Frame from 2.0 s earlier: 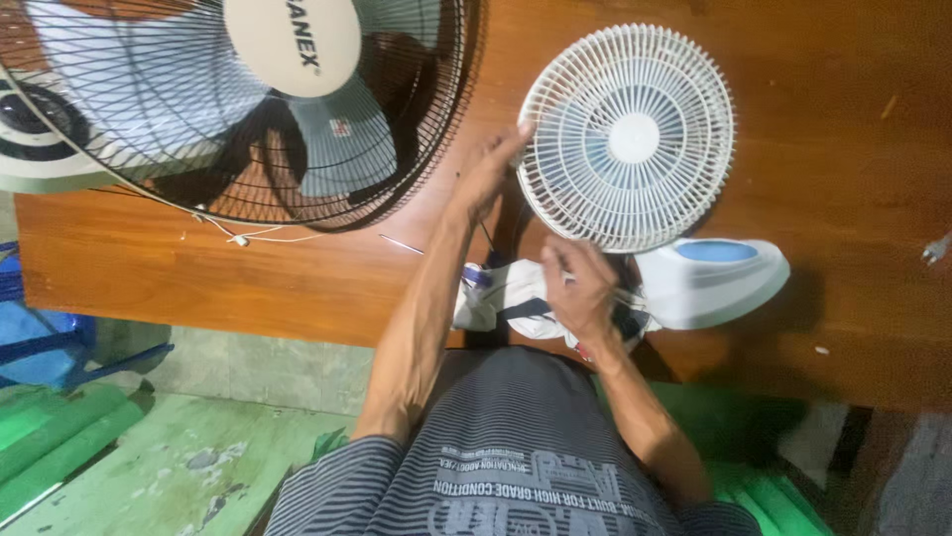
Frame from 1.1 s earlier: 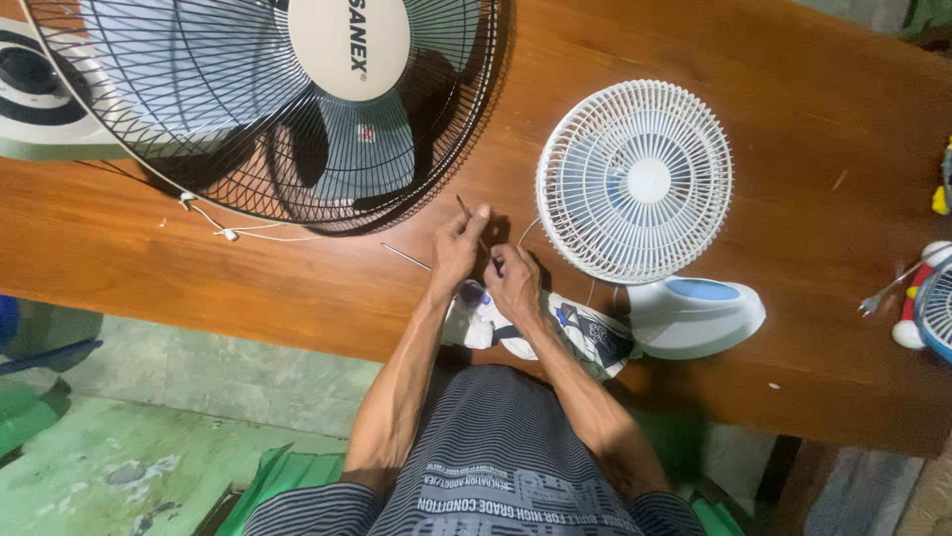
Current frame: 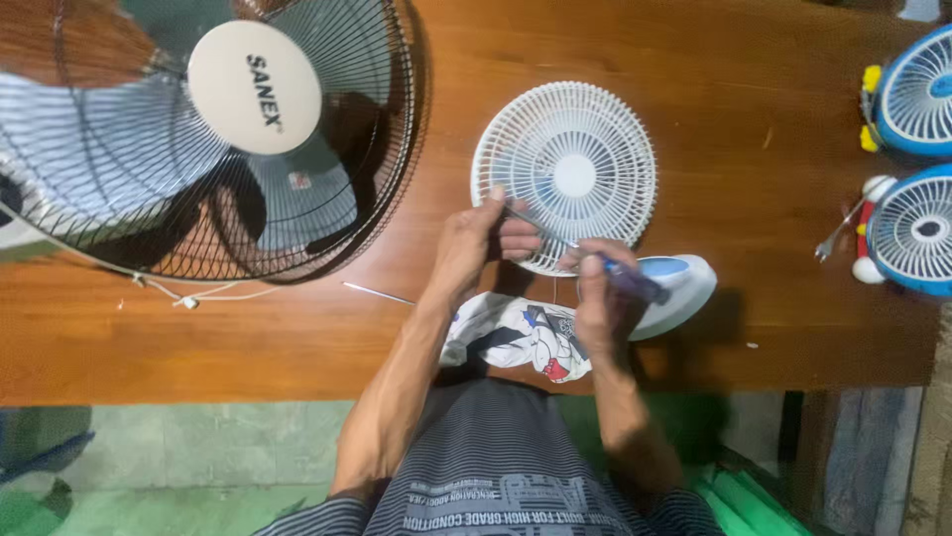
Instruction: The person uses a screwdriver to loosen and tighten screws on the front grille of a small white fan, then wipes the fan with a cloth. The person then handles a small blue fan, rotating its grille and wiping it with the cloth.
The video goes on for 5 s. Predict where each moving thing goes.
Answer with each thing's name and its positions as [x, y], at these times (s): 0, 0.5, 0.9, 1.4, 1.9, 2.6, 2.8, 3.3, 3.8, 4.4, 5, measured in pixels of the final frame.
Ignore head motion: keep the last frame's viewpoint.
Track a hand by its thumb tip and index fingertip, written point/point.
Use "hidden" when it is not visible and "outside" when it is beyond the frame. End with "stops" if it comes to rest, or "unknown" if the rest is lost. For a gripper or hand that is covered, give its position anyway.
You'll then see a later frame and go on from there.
long screwdriver with translucent purple handle: [598, 262] [760, 214] [784, 96] [781, 23] [767, 11] outside outside outside outside outside outside
small white desk fan: [580, 201] [590, 223] [576, 233] [575, 217] [590, 191] [586, 188] [586, 188] [585, 183] [585, 177] [591, 166] [584, 178]
left hand: [494, 189]/[523, 208] [509, 140]/[501, 132] [570, 86]/[552, 96] [589, 88]/[563, 116] [598, 89]/[573, 115] [593, 98]/[558, 121] [594, 94]/[568, 124] [598, 87]/[575, 130] [596, 89]/[572, 128] [596, 79]/[572, 124] [585, 101]/[557, 127]
right hand: [589, 257]/[587, 245] [770, 207]/[746, 202] [772, 80]/[757, 87] [773, 10]/[750, 25] outside/[736, 23] outside/[692, 6] outside/[689, 8] outside/[688, 12] outside/[683, 10] outside/[686, 2] outside/[679, 9]

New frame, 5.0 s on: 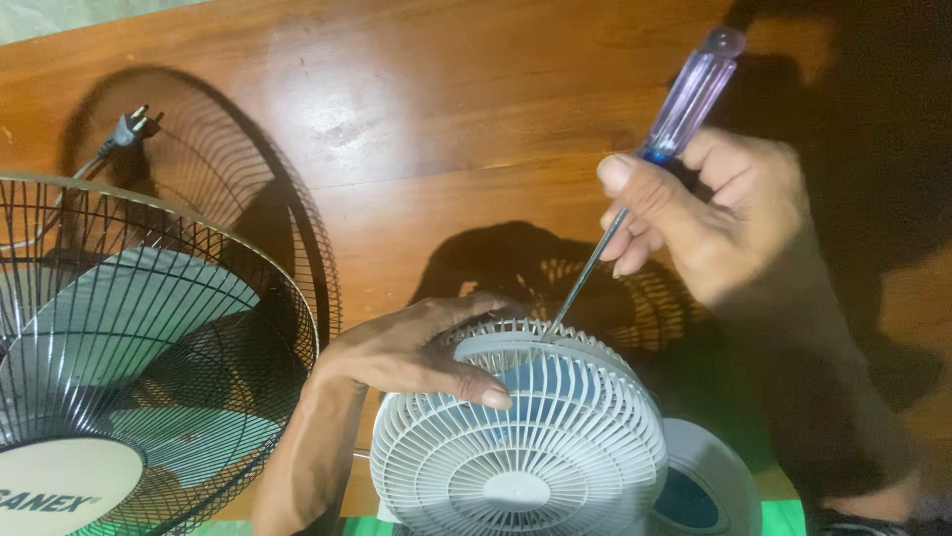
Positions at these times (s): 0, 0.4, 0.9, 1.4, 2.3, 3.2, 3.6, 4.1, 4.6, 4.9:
long screwdriver with translucent purple handle: [652, 167] [647, 297] [627, 512] [661, 523] [662, 422] [663, 390] [539, 334] [536, 290] [563, 175] [560, 170]
small white desk fan: [530, 456] [532, 465] [528, 479] [531, 487] [541, 487] [536, 476] stops
left hand: [491, 406]/[495, 306] [499, 401]/[506, 300] [504, 396]/[515, 316] [504, 402]/[512, 325] [480, 425]/[478, 308] [486, 398]/[485, 303] [492, 405]/[490, 313] [486, 326]/[505, 307] [507, 330]/[524, 317] [507, 329]/[526, 320]
right hand: [622, 174]/[622, 198] [603, 307]/[618, 309] [577, 506]/[595, 464] [631, 510]/[640, 477] [624, 407]/[611, 394] [683, 439]/[599, 348] [509, 376]/[488, 338] [530, 331]/[497, 319] [572, 194]/[534, 252] [554, 197]/[531, 256]

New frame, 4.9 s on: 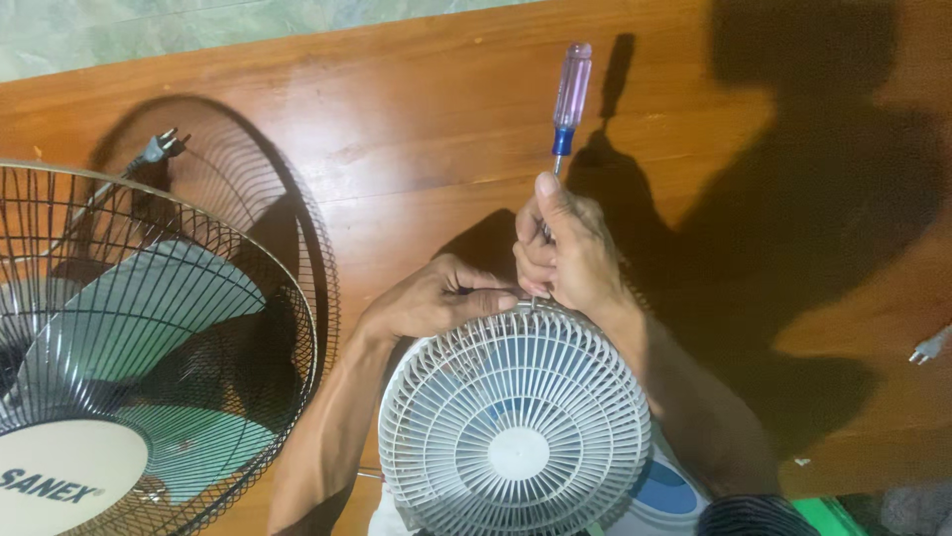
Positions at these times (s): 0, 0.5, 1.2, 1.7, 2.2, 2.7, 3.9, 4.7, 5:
long screwdriver with translucent purple handle: [559, 158] [644, 128] [599, 164] [590, 160] [584, 157] [596, 150] [585, 153] [553, 162] [550, 162]
right hand: [554, 179]/[533, 233] [638, 160]/[587, 223] [599, 174]/[586, 248] [579, 171]/[579, 245] [575, 170]/[571, 242] [588, 162]/[577, 239] [581, 160]/[574, 235] [547, 173]/[552, 246] [543, 174]/[550, 246]

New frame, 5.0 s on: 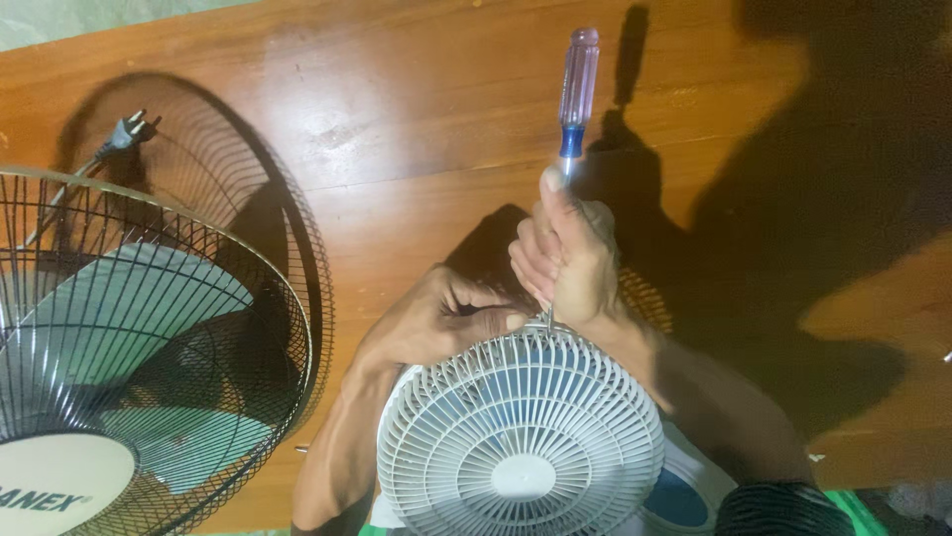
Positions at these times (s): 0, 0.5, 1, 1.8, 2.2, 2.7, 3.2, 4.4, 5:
long screwdriver with translucent purple handle: [570, 158] [565, 158] [652, 126] [877, 341] outside outside outside outside outside
small white desk fan: [534, 459] [533, 455] [536, 458] [537, 438] [533, 413] [543, 395] [547, 410] stops
left hand: [518, 323]/[526, 320] [512, 324]/[522, 317] [511, 322]/[521, 315] [488, 355]/[474, 274] [429, 412]/[407, 349] [484, 462]/[480, 406] [493, 467]/[488, 411] [496, 473]/[494, 413] [492, 476]/[502, 408]
right hand: [561, 173]/[569, 253] [558, 169]/[565, 253] [664, 139]/[620, 236] [866, 362]/[802, 306] outside outside outside outside outside

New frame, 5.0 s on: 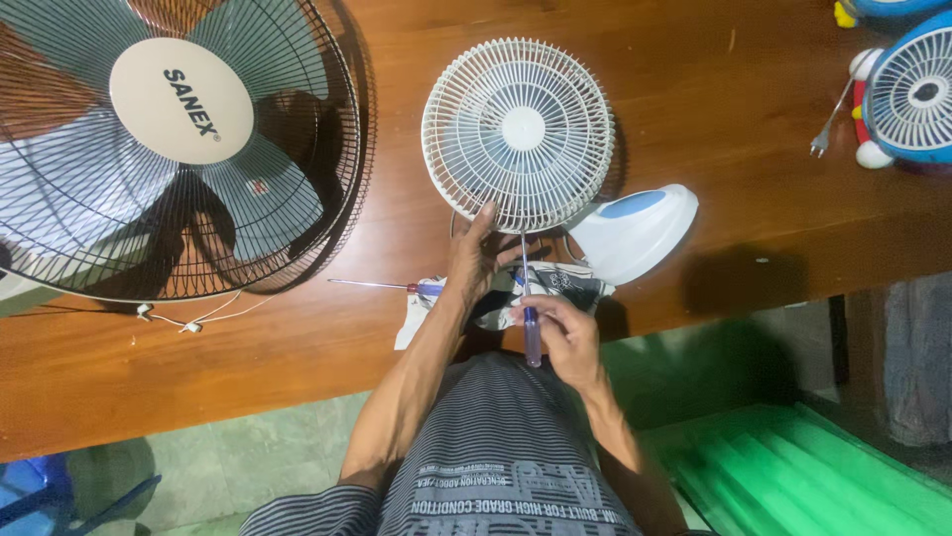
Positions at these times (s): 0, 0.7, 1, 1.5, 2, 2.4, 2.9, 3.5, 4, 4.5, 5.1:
long screwdriver with translucent purple handle: [530, 304] [547, 314] [536, 308] [523, 309] [518, 308] [518, 308] [515, 309] [513, 310] stops
left hand: [489, 208]/[494, 198] [485, 225]/[506, 216] [497, 228]/[522, 224] stops
right hand: [537, 316]/[525, 300] [546, 291]/[525, 297] [531, 279]/[517, 278] [515, 268]/[503, 265] stops

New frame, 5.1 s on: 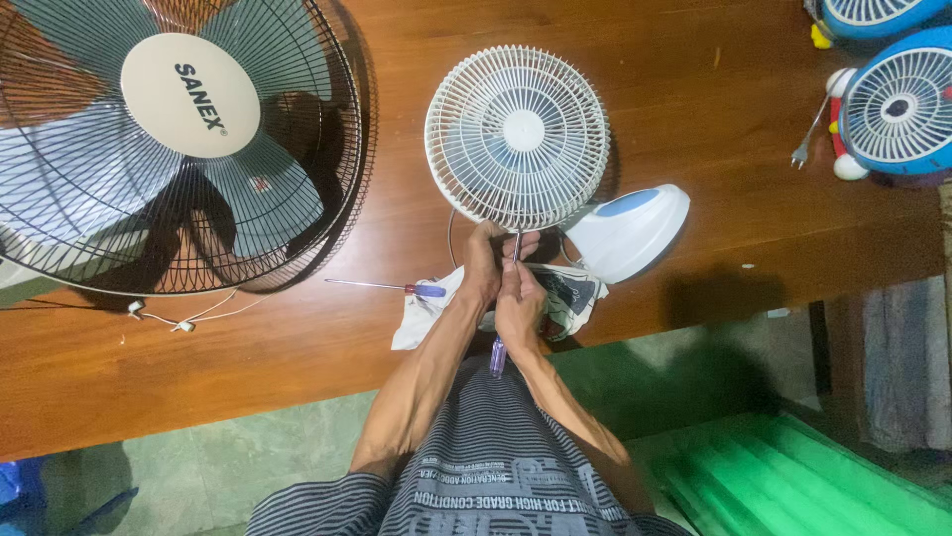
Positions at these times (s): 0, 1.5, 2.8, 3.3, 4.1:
left hand: [498, 225]/[521, 222] [489, 217]/[504, 210] stops
right hand: [510, 264]/[502, 256] [517, 253]/[500, 251] [510, 246]/[504, 230] stops

